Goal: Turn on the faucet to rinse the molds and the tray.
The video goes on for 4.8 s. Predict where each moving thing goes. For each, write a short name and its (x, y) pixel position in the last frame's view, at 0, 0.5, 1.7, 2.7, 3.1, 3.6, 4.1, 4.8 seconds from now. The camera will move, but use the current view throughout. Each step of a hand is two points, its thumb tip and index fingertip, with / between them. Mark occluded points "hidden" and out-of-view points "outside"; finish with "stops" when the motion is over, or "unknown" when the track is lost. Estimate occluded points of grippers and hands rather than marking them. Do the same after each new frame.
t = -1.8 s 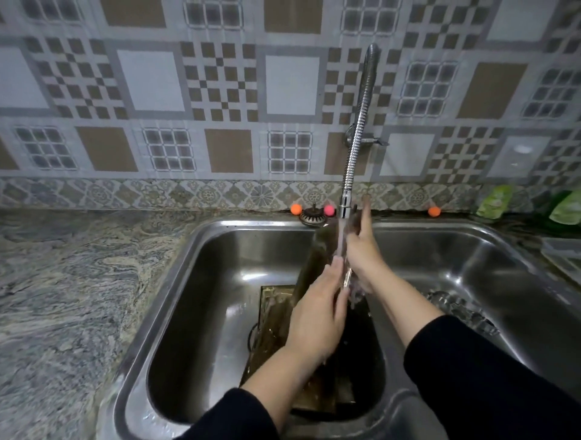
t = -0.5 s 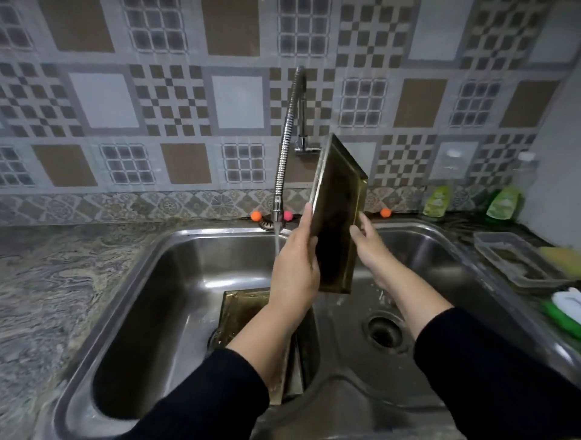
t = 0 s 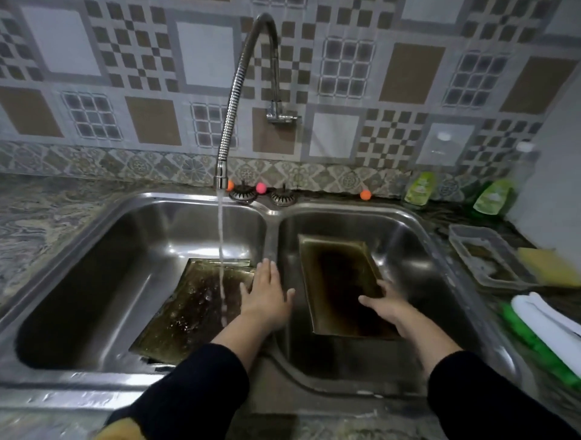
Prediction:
stained metal baking tray: (343, 286) (322, 293) (257, 285) stops
stained metal baking tray: (195, 310) (195, 310) (203, 316) (214, 291) (200, 267) (204, 253) (181, 272) (232, 228)
left hand: (292, 287)/(273, 259) (287, 283)/(274, 255) (186, 305)/(183, 285) (219, 266)/(224, 253) (168, 259)/(160, 243) (193, 252)/(195, 220) (221, 220)/(223, 194) (211, 246)/(208, 229)
right hand: (361, 295)/(375, 279) (328, 309)/(349, 297) (210, 309)/(239, 302) (228, 246)/(244, 239) (212, 243)/(239, 229) (205, 191)/(230, 180) (228, 200)/(240, 177) (273, 176)/(295, 151)

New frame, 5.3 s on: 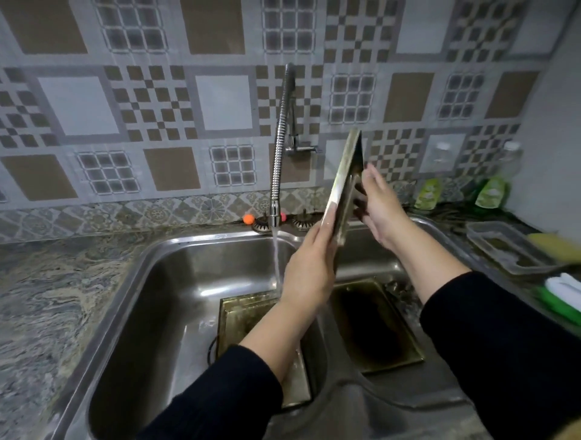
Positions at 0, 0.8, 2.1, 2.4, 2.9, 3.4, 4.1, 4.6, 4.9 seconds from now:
stained metal baking tray: (345, 192) (393, 311) (346, 307) stops
stained metal baking tray: (256, 336) (256, 336) (262, 355) (257, 353) (252, 340) (280, 325) (250, 304) (267, 295) (246, 313)
left hand: (330, 242)/(334, 199) (345, 313)/(321, 282) (257, 342)/(252, 336) (247, 362)/(242, 365) (260, 347)/(244, 338) (280, 276)/(279, 259) (209, 292)/(199, 276) (266, 290)/(260, 259) (284, 263)/(279, 237)
right hand: (362, 173)/(367, 163) (399, 313)/(408, 285) (270, 326)/(273, 308) (273, 350)/(286, 325) (263, 309)/(275, 291) (285, 267)/(291, 256) (261, 281)/(282, 258) (268, 222)/(274, 221) (291, 233)/(283, 219)

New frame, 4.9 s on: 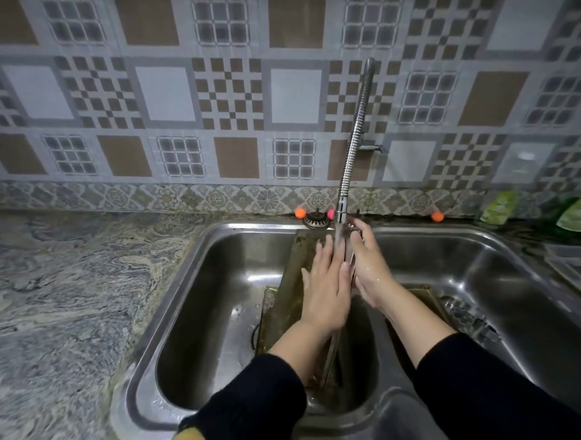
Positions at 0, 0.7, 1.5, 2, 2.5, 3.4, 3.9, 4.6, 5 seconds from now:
stained metal baking tray: (304, 304) (360, 242) (472, 261) (442, 334) (420, 331) (429, 327) stops
stained metal baking tray: (269, 318) (269, 318) (269, 318) (269, 318) (269, 318) (300, 325) (281, 323) (314, 325) (348, 311)
left hand: (345, 261)/(341, 234) (352, 274)/(334, 251) (455, 277)/(441, 242) (395, 318)/(370, 283) (391, 316)/(369, 283) (292, 335)/(285, 324) (286, 346)/(276, 337) (344, 319)/(330, 304) (325, 271)/(316, 258)
right hand: (354, 232)/(345, 216) (403, 195)/(407, 173) (490, 280)/(504, 260) (459, 336)/(478, 311) (433, 343)/(454, 315) (309, 343)/(314, 322) (303, 348)/(325, 330) (334, 291)/(336, 279) (362, 268)/(365, 255)

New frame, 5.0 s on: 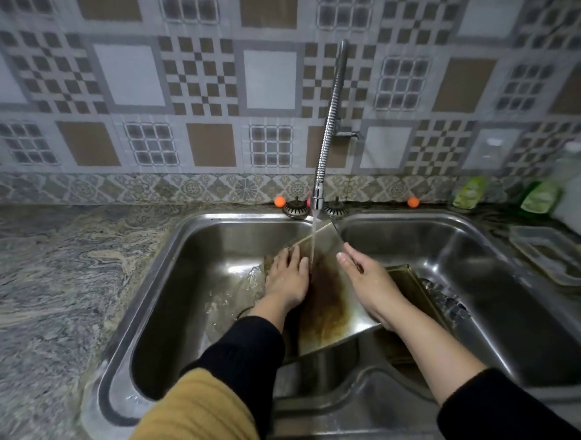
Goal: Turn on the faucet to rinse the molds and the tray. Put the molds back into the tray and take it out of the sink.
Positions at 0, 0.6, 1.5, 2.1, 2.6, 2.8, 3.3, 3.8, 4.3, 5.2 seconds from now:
stained metal baking tray: (322, 295) (288, 272) (282, 291) (369, 210) (420, 223) (416, 265) (395, 309) (395, 314) stops
chrome faucet lever: (357, 135) (357, 135) (357, 135) (357, 135) (357, 135) (357, 135) (357, 135) (357, 135) (357, 135) (358, 122)
left hand: (304, 258)/(296, 246) (245, 269)/(243, 253) (315, 237)/(309, 213) (374, 253)/(357, 210) (413, 231)/(399, 201) (406, 267)/(382, 244) (374, 305)/(346, 277) (375, 216)/(373, 190) (329, 147)/(331, 115) (328, 157)/(326, 127)
right hand: (339, 254)/(343, 241) (301, 266)/(327, 243) (327, 221)/(321, 207) (419, 166)/(433, 142) (440, 237)/(447, 218) (439, 276)/(446, 253) (418, 320)/(431, 291) (403, 254)/(395, 242) (370, 147)/(367, 132) (363, 151)/(361, 144)

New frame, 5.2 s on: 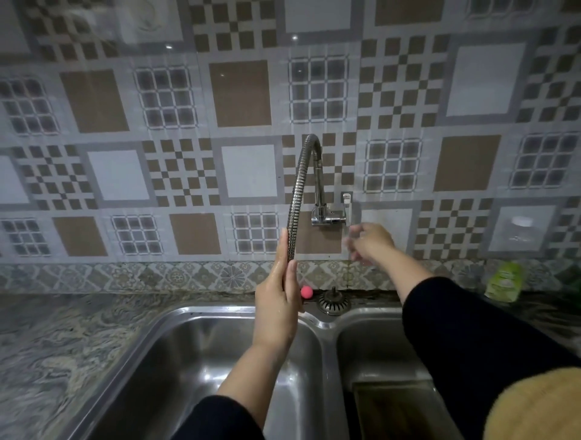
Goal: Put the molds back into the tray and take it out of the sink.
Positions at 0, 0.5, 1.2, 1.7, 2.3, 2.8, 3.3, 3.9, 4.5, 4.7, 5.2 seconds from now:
stained metal baking tray: (399, 414) (399, 414) (399, 414) (399, 414) (399, 414) (399, 414) (399, 414) outside outside (524, 403) outside
bunch of metal cookie molds: outside outside outside outside outside outside outside outside (447, 420) (456, 382) (524, 309)
left hand: (293, 261)/(285, 229) (366, 413)/(355, 388) outside/(498, 415) outside/(489, 417) outside/(511, 421) outside/(445, 427) outside/(396, 410) outside/(379, 421) (449, 401)/(401, 369) (462, 368)/(410, 331) (531, 301)/(453, 249)
right hand: (352, 240)/(351, 231) (431, 398)/(427, 377) outside/(513, 423) outside/(492, 424) outside/(514, 424) outside outside/(448, 436) outside/(443, 421) (461, 407)/(463, 371) (477, 377)/(479, 328) (553, 312)/(562, 241)

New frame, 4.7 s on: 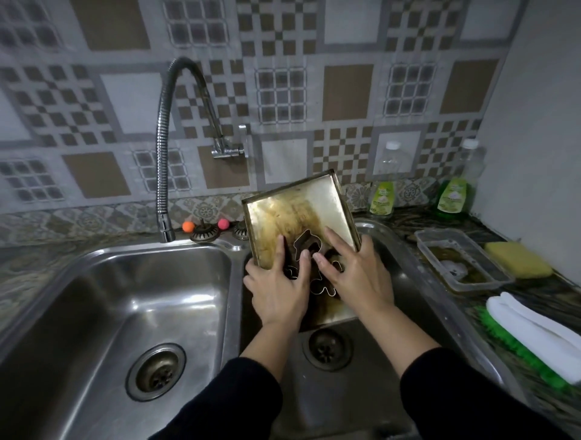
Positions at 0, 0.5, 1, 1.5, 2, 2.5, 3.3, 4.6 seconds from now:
stained metal baking tray: (304, 249) (308, 162) (318, 153) (318, 170) (283, 261) (200, 362) outside (4, 283)
bunch of metal cookie molds: (311, 264) (328, 195) (335, 192) (333, 201) (290, 276) (184, 393) outside outside
left hand: (307, 251)/(281, 233) (314, 182)/(280, 153) (321, 179)/(285, 142) (320, 188)/(286, 154) (278, 259)/(238, 230) (128, 381)/(104, 338) outside outside
right hand: (317, 255)/(326, 223) (329, 188)/(347, 139) (338, 184)/(356, 139) (337, 195)/(352, 156) (294, 266)/(309, 235) (197, 363)/(224, 332) outside outside/(11, 266)

